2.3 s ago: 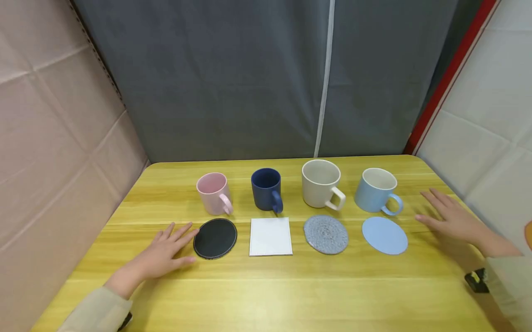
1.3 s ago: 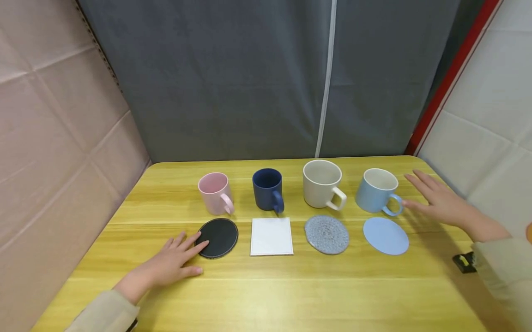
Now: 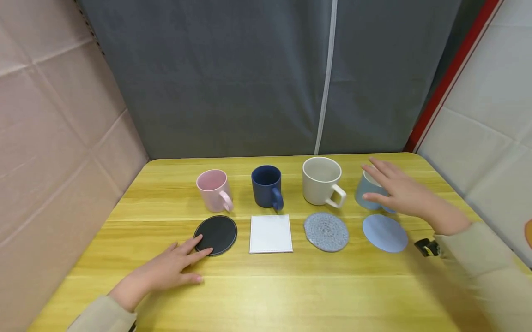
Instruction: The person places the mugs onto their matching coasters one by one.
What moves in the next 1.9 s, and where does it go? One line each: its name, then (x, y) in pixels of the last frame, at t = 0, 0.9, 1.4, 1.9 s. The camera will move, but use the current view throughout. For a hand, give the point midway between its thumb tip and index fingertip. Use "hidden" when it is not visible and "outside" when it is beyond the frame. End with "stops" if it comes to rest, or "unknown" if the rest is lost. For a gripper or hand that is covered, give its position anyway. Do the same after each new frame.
right hand: (364, 182) (311, 180) (287, 181) (275, 187)

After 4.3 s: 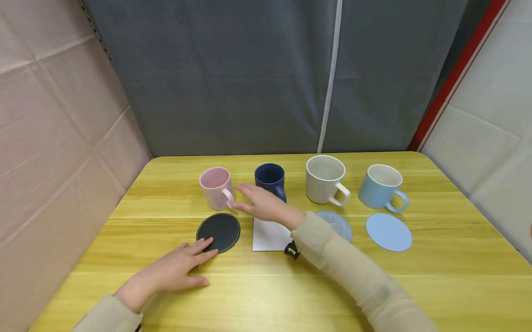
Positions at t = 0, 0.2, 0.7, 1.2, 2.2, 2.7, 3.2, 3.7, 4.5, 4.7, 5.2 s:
pink mug: (216, 188) (216, 188) (216, 188) (216, 188) (216, 189) (220, 187) (218, 188) (216, 194) (216, 201) (214, 204) (214, 208)
right hand: (232, 197) (233, 196) (229, 194) (222, 199) (225, 199) (228, 195) (230, 196) (231, 203) (233, 210) (232, 213) (233, 218)

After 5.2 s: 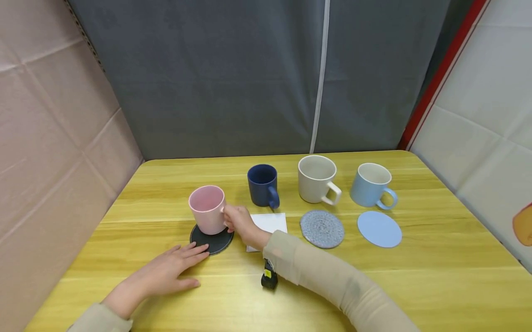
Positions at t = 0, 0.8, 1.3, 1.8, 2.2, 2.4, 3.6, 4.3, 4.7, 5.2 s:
pink mug: (208, 209) (205, 217) stops
right hand: (227, 218) (223, 224) (223, 227) (223, 229) (221, 229) (220, 229) (246, 198) (279, 190) (275, 192) (272, 194)

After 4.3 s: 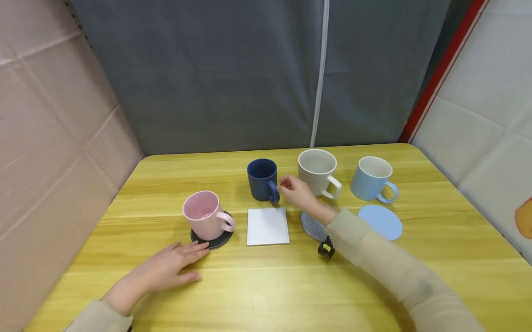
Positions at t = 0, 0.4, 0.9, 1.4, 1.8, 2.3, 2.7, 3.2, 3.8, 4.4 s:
left hand: (203, 266) (208, 266) (225, 267) (245, 268) (252, 267) unknown
right hand: (279, 185) (275, 187) (272, 189) stops

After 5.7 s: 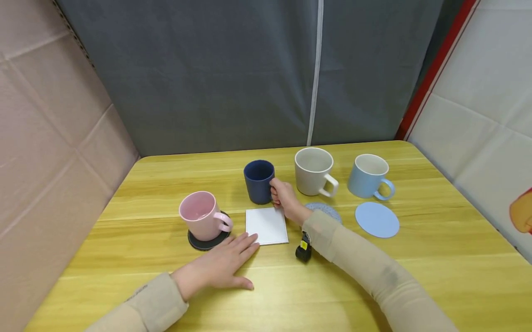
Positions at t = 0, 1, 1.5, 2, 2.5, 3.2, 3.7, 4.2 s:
dark blue mug: (259, 182) (261, 191) (264, 196) (264, 201) (265, 204) (264, 209) stops
right hand: (273, 190) (278, 198) (282, 203) (284, 208) (286, 211) (286, 216) (286, 218) (285, 220)

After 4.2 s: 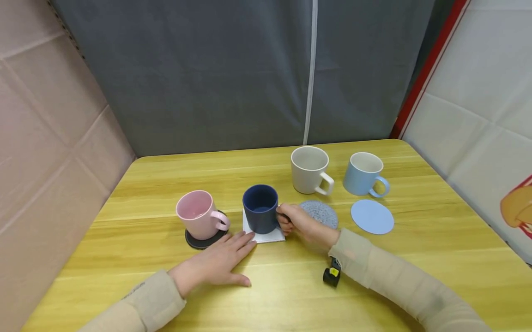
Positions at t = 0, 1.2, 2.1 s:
left hand: (252, 264) (251, 267) (293, 269)
right hand: (281, 218) (289, 206) (328, 170)

